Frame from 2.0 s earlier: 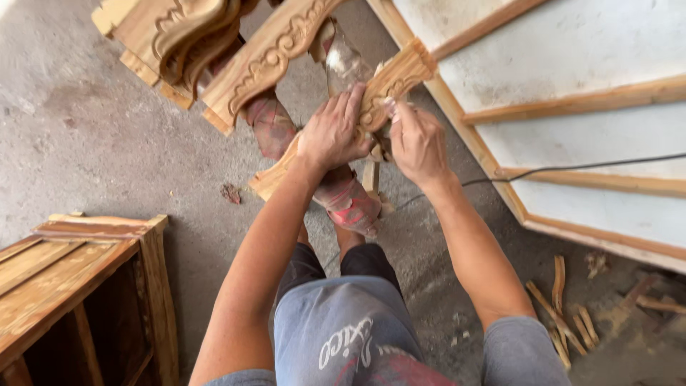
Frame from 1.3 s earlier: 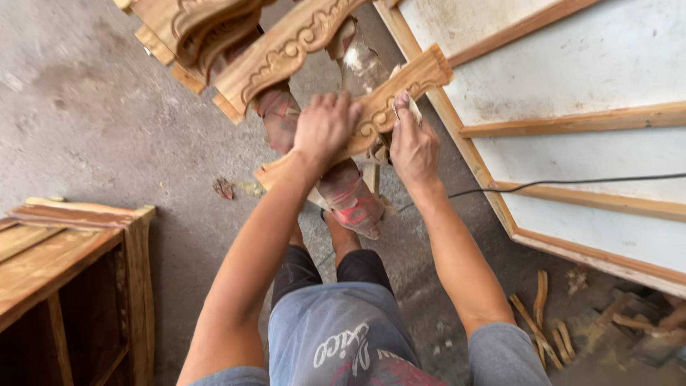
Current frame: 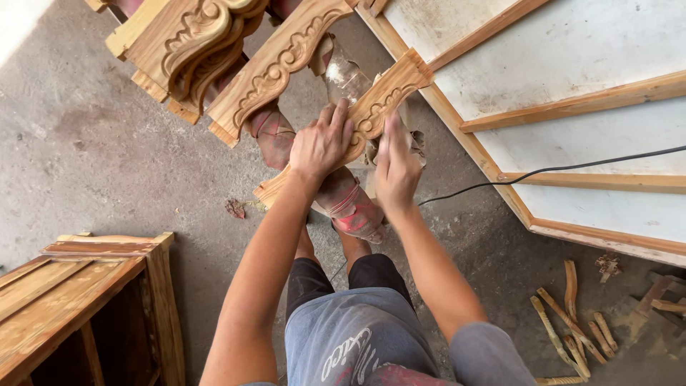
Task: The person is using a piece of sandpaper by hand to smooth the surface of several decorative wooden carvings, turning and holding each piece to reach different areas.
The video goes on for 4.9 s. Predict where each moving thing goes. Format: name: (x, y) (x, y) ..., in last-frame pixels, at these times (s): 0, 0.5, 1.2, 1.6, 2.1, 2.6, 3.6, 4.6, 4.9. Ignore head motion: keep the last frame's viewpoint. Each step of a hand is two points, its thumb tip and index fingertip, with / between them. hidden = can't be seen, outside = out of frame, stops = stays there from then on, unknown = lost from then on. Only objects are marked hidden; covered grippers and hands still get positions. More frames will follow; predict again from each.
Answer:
carved wooden rail with scroll pattern: (348, 129) (350, 128) (348, 130) (348, 125) (349, 120) (348, 125) (350, 129) (317, 96) (314, 89)
folded piece of sandpaper: (399, 129) (393, 131) (389, 115) (385, 112) (390, 121) (389, 130) (382, 140) (416, 155) (372, 142)
left hand: (351, 121)/(342, 101) (350, 119)/(344, 102) (349, 121)/(344, 104) (350, 116)/(345, 102) (352, 118)/(346, 105) (350, 116)/(343, 103) (350, 115)/(344, 107) (319, 67)/(286, 44) (301, 39)/(282, 6)
right hand: (383, 147)/(391, 123) (382, 131)/(388, 111) (378, 133)/(377, 106) (381, 118)/(383, 108) (378, 135)/(374, 123) (368, 133)/(368, 118) (373, 151)/(374, 132) (395, 168)/(396, 146) (353, 156)/(351, 135)

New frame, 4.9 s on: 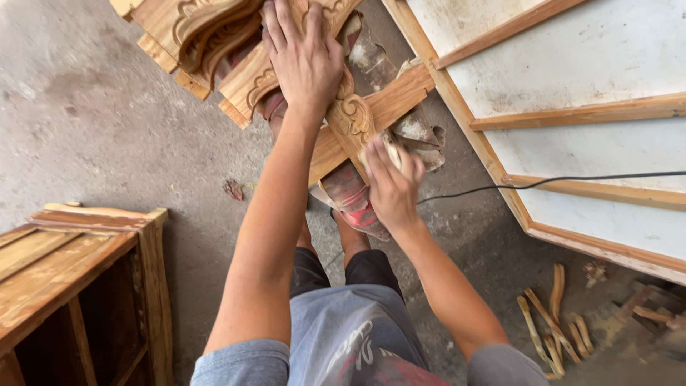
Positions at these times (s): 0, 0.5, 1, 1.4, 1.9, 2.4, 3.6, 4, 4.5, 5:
carved wooden rail with scroll pattern: (334, 91) (335, 96) (331, 92) (329, 95) (326, 89) (332, 88) (344, 116) (337, 105) stops
folded piece of sandpaper: (389, 152) (384, 128) (357, 125) (357, 131) (365, 123) (376, 125) (367, 102) (333, 63) (322, 40) (346, 84)
left hand: (326, 38)/(311, 1) (326, 36)/(311, 1) (319, 31)/outside (321, 35)/outside (307, 34)/outside (304, 28)/(292, 2) (288, 29)/(284, 20) (284, 31)/(280, 17) stops
right hand: (369, 165)/(369, 143) (364, 142)/(364, 120) (356, 133)/(351, 119) (358, 146)/(346, 123) (353, 138)/(354, 115) (354, 135)/(357, 115) (367, 107)/(363, 97) (330, 79)/(317, 58) (317, 62)/(307, 41) (343, 103)/(328, 86)

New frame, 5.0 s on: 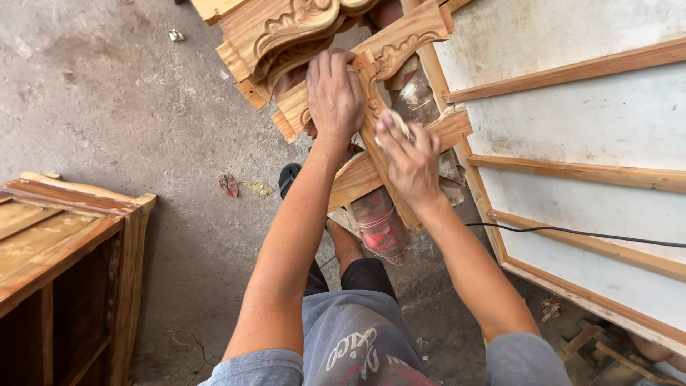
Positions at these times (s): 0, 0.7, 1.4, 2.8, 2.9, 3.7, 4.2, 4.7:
folded piece of sandpaper: (397, 125) (433, 191) (402, 134) (396, 129) (404, 153) (423, 172) (429, 188) (426, 185)
left hand: (349, 68)/(349, 58) (360, 69)/(354, 67) (354, 71)/(352, 67) (352, 69)/(350, 65) (349, 69)/(350, 65) (349, 70)/(350, 67) (351, 69)/(352, 55) (380, 88)/(375, 59)
right hand: (390, 141)/(380, 124) (417, 201)/(419, 184) (391, 145)/(384, 126) (384, 140)/(375, 128) (399, 157)/(387, 143) (411, 180)/(407, 163) (414, 200)/(410, 180) (411, 194)/(411, 176)

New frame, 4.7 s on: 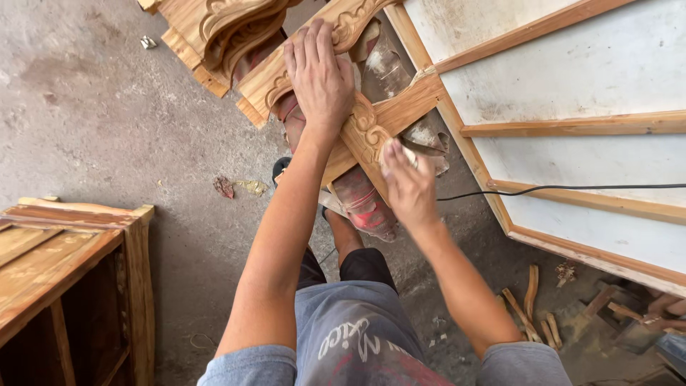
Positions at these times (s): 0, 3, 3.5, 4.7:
folded piece of sandpaper: (403, 155) (403, 162) (410, 174) (402, 182)
right hand: (388, 167)/(386, 148) (388, 178)/(390, 160) (392, 180)/(391, 163) (394, 184)/(390, 168)

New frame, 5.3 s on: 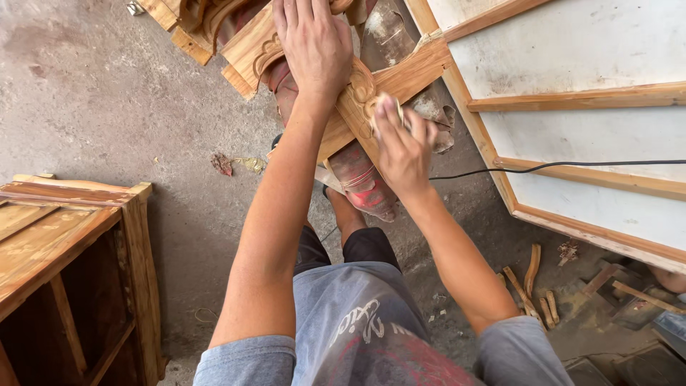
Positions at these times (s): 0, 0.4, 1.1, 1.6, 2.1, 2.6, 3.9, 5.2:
carved wooden rail with scroll pattern: (354, 92) (355, 97) (350, 86) (357, 86) (359, 91) outside outside outside
folded piece of sandpaper: (389, 109) (401, 136) (368, 65) (345, 19) (472, 207) (459, 275) (552, 190) hidden
left hand: (334, 18)/outside (327, 5)/outside outside outside (334, 29)/(288, 10) (350, 48)/outside (600, 325)/(667, 322) outside
right hand: (382, 132)/(381, 112) (389, 145)/(386, 126) (354, 74)/(349, 52) (356, 56)/(346, 31) (470, 217)/(470, 208) (467, 254)/(454, 255) (553, 201)/(549, 195) (549, 40)/(583, 18)

